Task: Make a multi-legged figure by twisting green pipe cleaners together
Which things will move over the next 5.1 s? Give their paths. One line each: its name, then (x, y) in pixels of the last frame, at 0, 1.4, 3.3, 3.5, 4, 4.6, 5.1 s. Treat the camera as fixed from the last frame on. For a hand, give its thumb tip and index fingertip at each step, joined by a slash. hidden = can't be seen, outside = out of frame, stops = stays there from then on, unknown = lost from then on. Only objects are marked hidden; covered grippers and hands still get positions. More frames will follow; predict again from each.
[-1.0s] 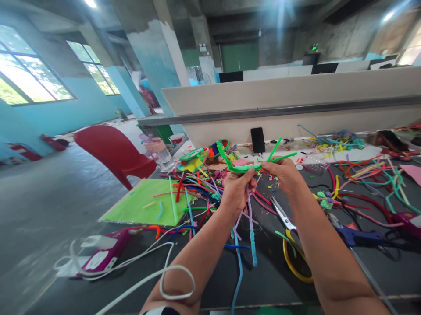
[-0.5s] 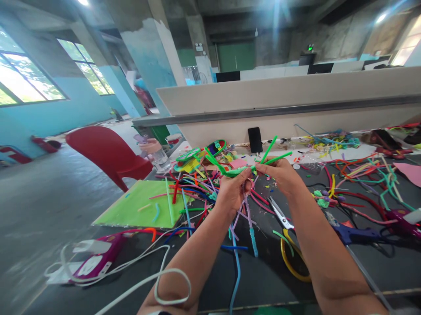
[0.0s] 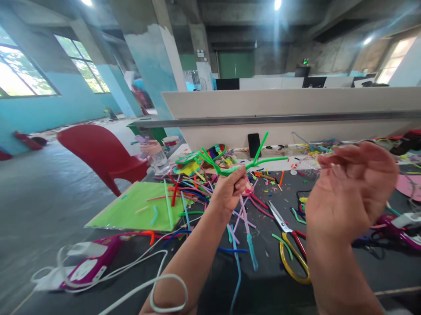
green pipe cleaner figure: (236, 170) (234, 172) (213, 200) (234, 176) (243, 181) (245, 183) (242, 181)
scissors with yellow and red handles: (287, 236) (289, 240) (317, 245) (339, 250) (312, 217) (298, 209) (295, 206)
left hand: (247, 168)/(244, 174) (249, 173)/(247, 179) (232, 170)/(228, 192) (251, 174)/(245, 181) (261, 178)/(258, 180) (266, 183)/(256, 194) (263, 184)/(252, 193)
right hand: (335, 165)/(362, 144) (300, 248)/(294, 230) (303, 258)/(295, 232) (315, 255)/(311, 236) (308, 226)/(305, 208) (300, 219)/(295, 198) (298, 216)/(292, 199)

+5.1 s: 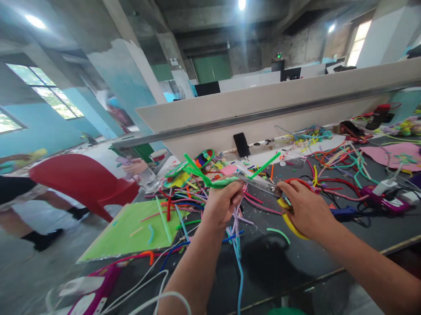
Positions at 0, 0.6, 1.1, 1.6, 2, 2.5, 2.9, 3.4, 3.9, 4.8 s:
green pipe cleaner figure: (225, 182) (223, 182) (222, 186) (234, 189) (244, 192) (248, 188) (261, 187) (266, 187) (268, 188) (226, 205)
scissors with yellow and red handles: (280, 196) (278, 194) (285, 198) (301, 188) (281, 187) (284, 180) (292, 178) (295, 179) (294, 179) (301, 204)
left hand: (245, 181)/(236, 192) (246, 182)/(238, 190) (248, 187)/(245, 189) (252, 194)/(251, 193) (262, 202)/(260, 198) (260, 193)/(262, 190) (254, 182)/(257, 186) (257, 184)/(263, 177) (258, 185)/(265, 181) (235, 183)/(237, 189)
right hand: (286, 204)/(278, 190) (285, 202)/(276, 191) (290, 205)/(280, 190) (290, 197)/(288, 183) (270, 208)/(267, 189) (270, 198)/(269, 181) (279, 196)/(277, 181) (285, 194)/(280, 182) (285, 194)/(281, 184) (290, 221)/(277, 204)

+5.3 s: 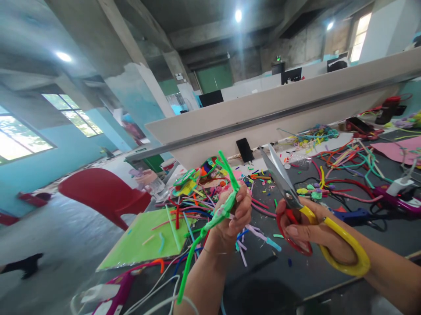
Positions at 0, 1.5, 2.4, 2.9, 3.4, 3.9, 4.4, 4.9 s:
green pipe cleaner figure: (224, 211) (259, 190) (285, 197) (282, 200) (281, 209) (285, 212) (287, 213) (283, 210)
scissors with yellow and red handles: (300, 212) (318, 194) (295, 183) (296, 184) (320, 197) (322, 200) (316, 197) (313, 199)
left hand: (234, 190)/(237, 201) (248, 185)/(245, 184) (279, 205)/(272, 201) (271, 196)/(269, 195) (266, 192)/(267, 195) (270, 194)/(272, 197) (272, 194)/(269, 198) (270, 194)/(267, 197)
right hand: (289, 229)/(279, 212) (302, 203)/(305, 189) (285, 206)/(282, 190) (288, 204)/(285, 189) (313, 204)/(308, 191) (335, 205)/(318, 195) (331, 199)/(313, 193) (322, 202)/(310, 196)

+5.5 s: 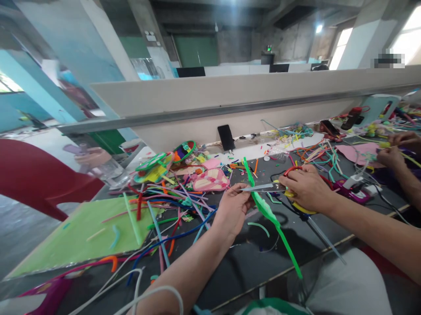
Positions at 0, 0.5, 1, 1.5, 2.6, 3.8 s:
green pipe cleaner figure: (264, 207) (262, 209) (250, 195) (234, 181) (224, 147) (214, 157)
scissors with yellow and red handles: (284, 188) (285, 189) (281, 187) hidden (251, 210) (251, 210)
left hand: (255, 190)/(249, 190) (253, 191)/(249, 190) (241, 177)/(239, 182) (218, 168)/(218, 168) (193, 161)/(191, 153) (194, 159)/(194, 164)
right hand: (290, 191)/(281, 183) (290, 190)/(282, 186) (279, 184)/(275, 178) unknown

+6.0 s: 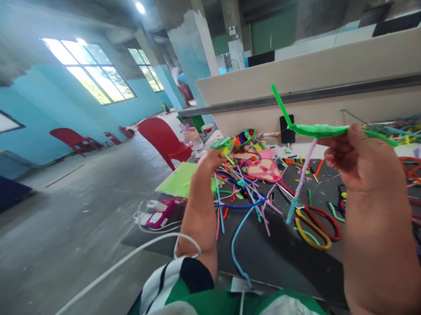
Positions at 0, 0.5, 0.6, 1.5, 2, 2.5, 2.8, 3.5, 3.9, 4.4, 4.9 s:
green pipe cleaner figure: (318, 131) (320, 131) (321, 130) (321, 132) (317, 131) (322, 128) (322, 127) (315, 128) (294, 135) (294, 135) (317, 125)
long green pipe cleaner: hidden hidden hidden (228, 158) (194, 131) (242, 130) (253, 134) (281, 123) (260, 133) (277, 147) (316, 144)
right hand: (350, 125)/(338, 137) (356, 123)/(337, 135) (355, 123)/(337, 134) (355, 123)/(334, 136) (350, 124)/(329, 137) (354, 122)/(332, 134) (354, 122)/(335, 132) (343, 124)/(327, 134) (317, 132)/(304, 141) (316, 132)/(304, 138) (342, 126)/(328, 132)

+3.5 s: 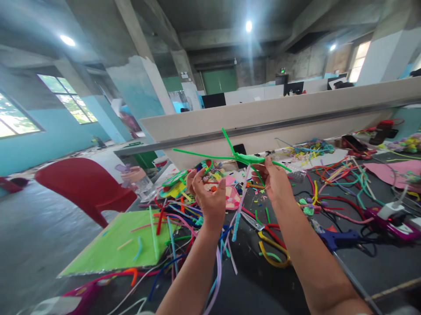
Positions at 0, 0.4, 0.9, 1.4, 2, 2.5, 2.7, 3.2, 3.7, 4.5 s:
green pipe cleaner figure: (251, 159) (235, 167) (235, 167) (252, 157) (231, 167) (232, 170) (245, 176) (253, 179) (257, 186) (258, 189)
long green pipe cleaner: (225, 158) (207, 170) (223, 180) (254, 171) (233, 181) (230, 183) (239, 186) (252, 187) (252, 186) (255, 190)
left hand: (225, 181)/(208, 171) (241, 191)/(249, 184) (248, 200)/(256, 196) (216, 180)/(211, 171) (224, 179)/(228, 173) (230, 179)/(233, 176) (247, 186)/(249, 187) (263, 197)/(263, 199) (228, 198)/(258, 187) (251, 197)/(259, 196)
right hand: (266, 156)/(260, 163) (250, 163)/(245, 171) (250, 164)/(245, 168) (266, 156)/(260, 161) (253, 167)/(249, 176) (252, 182)/(247, 183) (252, 172)/(245, 168) (251, 173)/(251, 180) (257, 170)/(257, 178) (270, 160)/(267, 167)

